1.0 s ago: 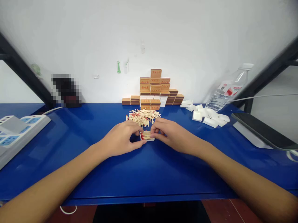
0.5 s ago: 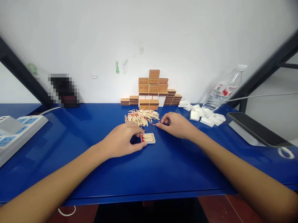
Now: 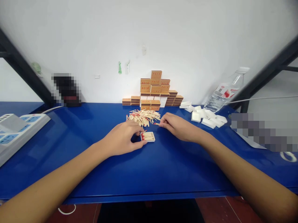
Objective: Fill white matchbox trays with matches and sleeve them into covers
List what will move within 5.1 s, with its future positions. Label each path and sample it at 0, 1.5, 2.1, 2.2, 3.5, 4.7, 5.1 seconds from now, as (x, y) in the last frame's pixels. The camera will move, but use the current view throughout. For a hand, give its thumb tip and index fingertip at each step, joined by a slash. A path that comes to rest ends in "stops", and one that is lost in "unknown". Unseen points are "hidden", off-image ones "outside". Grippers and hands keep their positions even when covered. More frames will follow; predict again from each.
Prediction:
right hand: (161, 123)/(163, 127) (156, 119)/(152, 121) (149, 132)/(150, 134) (149, 132)/(151, 135) (149, 136)/(147, 139) (158, 119)/(160, 123) (167, 113)/(168, 116)

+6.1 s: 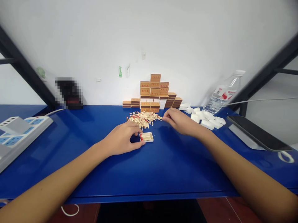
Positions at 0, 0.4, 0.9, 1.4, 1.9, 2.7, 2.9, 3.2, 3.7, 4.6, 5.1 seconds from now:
red-tipped match: (161, 118) (146, 134) hidden hidden hidden hidden hidden hidden hidden hidden hidden
right hand: (163, 118)/(165, 120) (148, 133)/(151, 136) (147, 135)/(150, 137) (148, 135)/(148, 136) (148, 136)/(149, 139) (149, 138)/(151, 141) (151, 140)/(152, 142) (153, 141)/(153, 141) (155, 140)/(154, 142) (154, 142)/(153, 143) (152, 142)/(151, 143)

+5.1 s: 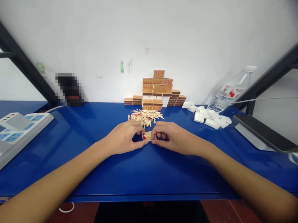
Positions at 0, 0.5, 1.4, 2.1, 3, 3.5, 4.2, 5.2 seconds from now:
red-tipped match: hidden (148, 126) (155, 126) (149, 134) hidden hidden hidden hidden
right hand: (154, 141)/(153, 141) (149, 125)/(153, 128) (158, 128)/(161, 130) (159, 133)/(160, 135) (158, 136)/(158, 139) (155, 137)/(156, 140) (154, 134)/(156, 138) (154, 137)/(154, 138)

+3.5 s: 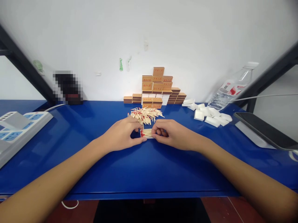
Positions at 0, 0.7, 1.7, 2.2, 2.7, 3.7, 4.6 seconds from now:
right hand: (154, 135)/(155, 138) (153, 133)/(155, 137) (153, 135)/(153, 137) (153, 136)/(154, 138) (158, 135)/(150, 133) (157, 132)/(153, 131) (152, 123)/(153, 126)

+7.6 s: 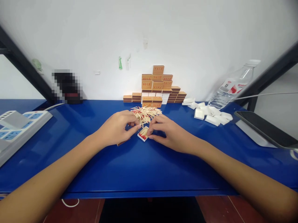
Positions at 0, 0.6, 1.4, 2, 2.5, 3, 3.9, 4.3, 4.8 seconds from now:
left hand: (140, 126)/(135, 131) (139, 126)/(136, 130) (148, 137)/(140, 130) (145, 137)/(140, 134) (146, 138)/(139, 135) (145, 138)/(140, 135) (145, 137)/(141, 134) (147, 139)/(141, 135) (147, 143)/(141, 135)
right hand: (150, 136)/(148, 138) (150, 135)/(149, 138) (150, 129)/(150, 130) (151, 133)/(150, 133) (150, 133)/(151, 136) (150, 134)/(147, 136) (150, 136)/(146, 137) (147, 138)/(146, 138) (147, 141)/(149, 139)

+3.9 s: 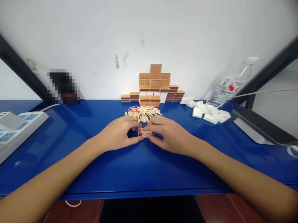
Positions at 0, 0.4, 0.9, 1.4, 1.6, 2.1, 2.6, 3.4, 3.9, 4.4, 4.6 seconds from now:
left hand: (143, 137)/(138, 133) (144, 138)/(139, 135) (144, 143)/(139, 135) (145, 143)/(139, 136) (145, 143)/(139, 135) (145, 142)/(141, 135) (144, 143)/(139, 136) (146, 141)/(142, 135) (144, 138)/(141, 133) (144, 140)/(139, 134) (141, 135)/(138, 129)
right hand: (147, 136)/(143, 137) (144, 138)/(143, 138) (145, 141)/(146, 139) (146, 142)/(147, 140) (146, 139)/(148, 138) (150, 118)/(152, 120) (147, 140)/(147, 139) (154, 107)/(154, 109) (195, 100)/(198, 102) (179, 87)/(180, 92) (174, 85)/(179, 88)

